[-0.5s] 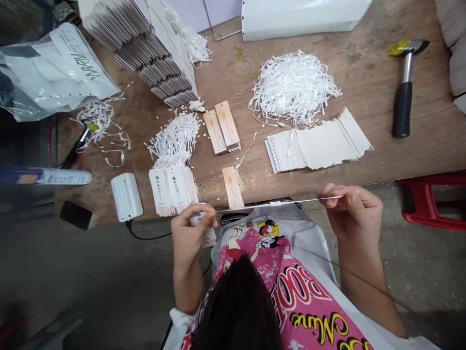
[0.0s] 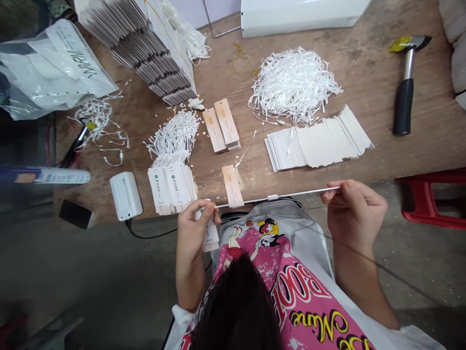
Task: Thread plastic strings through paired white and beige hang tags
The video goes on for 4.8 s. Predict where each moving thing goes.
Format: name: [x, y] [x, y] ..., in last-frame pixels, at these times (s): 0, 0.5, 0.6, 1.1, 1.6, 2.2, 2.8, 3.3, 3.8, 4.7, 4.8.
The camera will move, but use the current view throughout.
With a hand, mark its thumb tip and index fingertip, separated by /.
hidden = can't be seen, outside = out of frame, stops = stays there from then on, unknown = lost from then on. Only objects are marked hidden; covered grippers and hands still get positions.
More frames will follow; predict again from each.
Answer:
white hang tag paired with beige tag: [209, 230] [214, 224] [218, 220] [237, 205] hidden hidden [255, 206] [260, 205] [263, 218] [248, 214] [247, 212]
white plastic tag string: [273, 197] [279, 199] [284, 200] [277, 203] hidden hidden hidden hidden hidden [272, 201] [268, 200]
left hand: [215, 202]/[215, 210] [225, 201]/[223, 207] [228, 199]/[228, 206] [241, 207]/[241, 200] [252, 215]/[264, 199] [251, 212]/[262, 198] [255, 211]/[260, 202] [257, 216]/[264, 204] [260, 223]/[270, 214] [248, 215]/[254, 211] [247, 213]/[253, 209]
right hand: [339, 182]/[332, 184] [365, 189]/[361, 193] [383, 192]/[374, 197] [258, 209]/[259, 212] [262, 202]/[264, 213] [263, 207]/[258, 208] [263, 207]/[261, 213] [268, 207]/[267, 213] [269, 215]/[266, 213] [306, 200]/[308, 195] [298, 203]/[296, 201]

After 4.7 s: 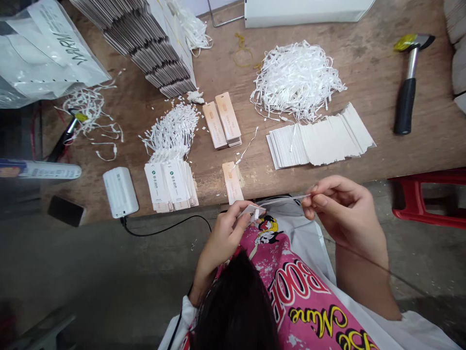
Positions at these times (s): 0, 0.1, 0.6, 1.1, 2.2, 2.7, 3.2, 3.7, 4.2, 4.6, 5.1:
white hang tag paired with beige tag: [250, 212] [249, 210] [248, 211] [250, 213] [248, 213] [218, 210] [214, 209] [209, 210] [210, 211] [204, 218] [183, 211]
white plastic tag string: [277, 199] [272, 197] [262, 202] [263, 198] [261, 204] [225, 194] [221, 191] [217, 192] [217, 199] [202, 177] [172, 164]
left hand: [251, 213]/[256, 208] [250, 210]/[255, 207] [256, 212]/[254, 214] [258, 214]/[260, 212] [251, 214]/[253, 213] [227, 207]/[225, 210] [223, 205]/[221, 207] [220, 205]/[220, 208] [216, 199]/[222, 201] [208, 215]/[212, 216] [183, 216]/[191, 214]
right hand: [314, 198]/[315, 193] [305, 201]/[302, 199] [268, 220]/[269, 219] [267, 212]/[266, 211] [263, 211]/[255, 213] [242, 163]/[237, 165] [313, 77]/[309, 58] [301, 41]/[298, 55] [236, 217]/[225, 200] [196, 148]/[190, 152] [161, 121]/[157, 129]

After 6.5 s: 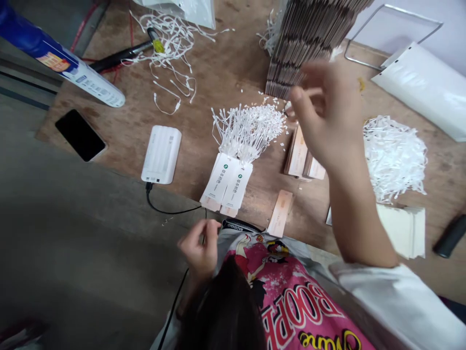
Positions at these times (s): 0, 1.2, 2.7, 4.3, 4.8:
stack of strung hang tags: [227, 182] [228, 183] [238, 183] [217, 184] [210, 182]
left hand: [212, 219]/[217, 225] [223, 167]/[226, 173] [224, 171]/[226, 162] [221, 171]/[225, 164] [209, 168]/[215, 159]
right hand: [292, 97]/[294, 74] [232, 183]/[238, 180] [254, 178]/[249, 179] [251, 174]/[239, 174] [232, 160]/[227, 166]

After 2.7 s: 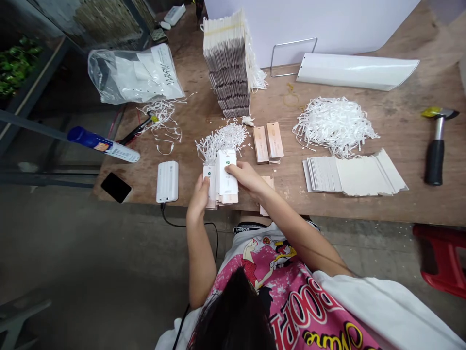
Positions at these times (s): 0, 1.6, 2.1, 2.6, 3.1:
stack of strung hang tags: [221, 180] [206, 186] [202, 187] [194, 187] [214, 183]
left hand: [208, 176]/[211, 170] [203, 174]/[208, 171] [195, 175]/[201, 170] [172, 180]/[185, 170] [188, 180]/[204, 168]
right hand: [224, 170]/[222, 172] [228, 171]/[221, 174] [212, 166]/[212, 173] [209, 177]/[209, 175] [229, 172]/[229, 168]

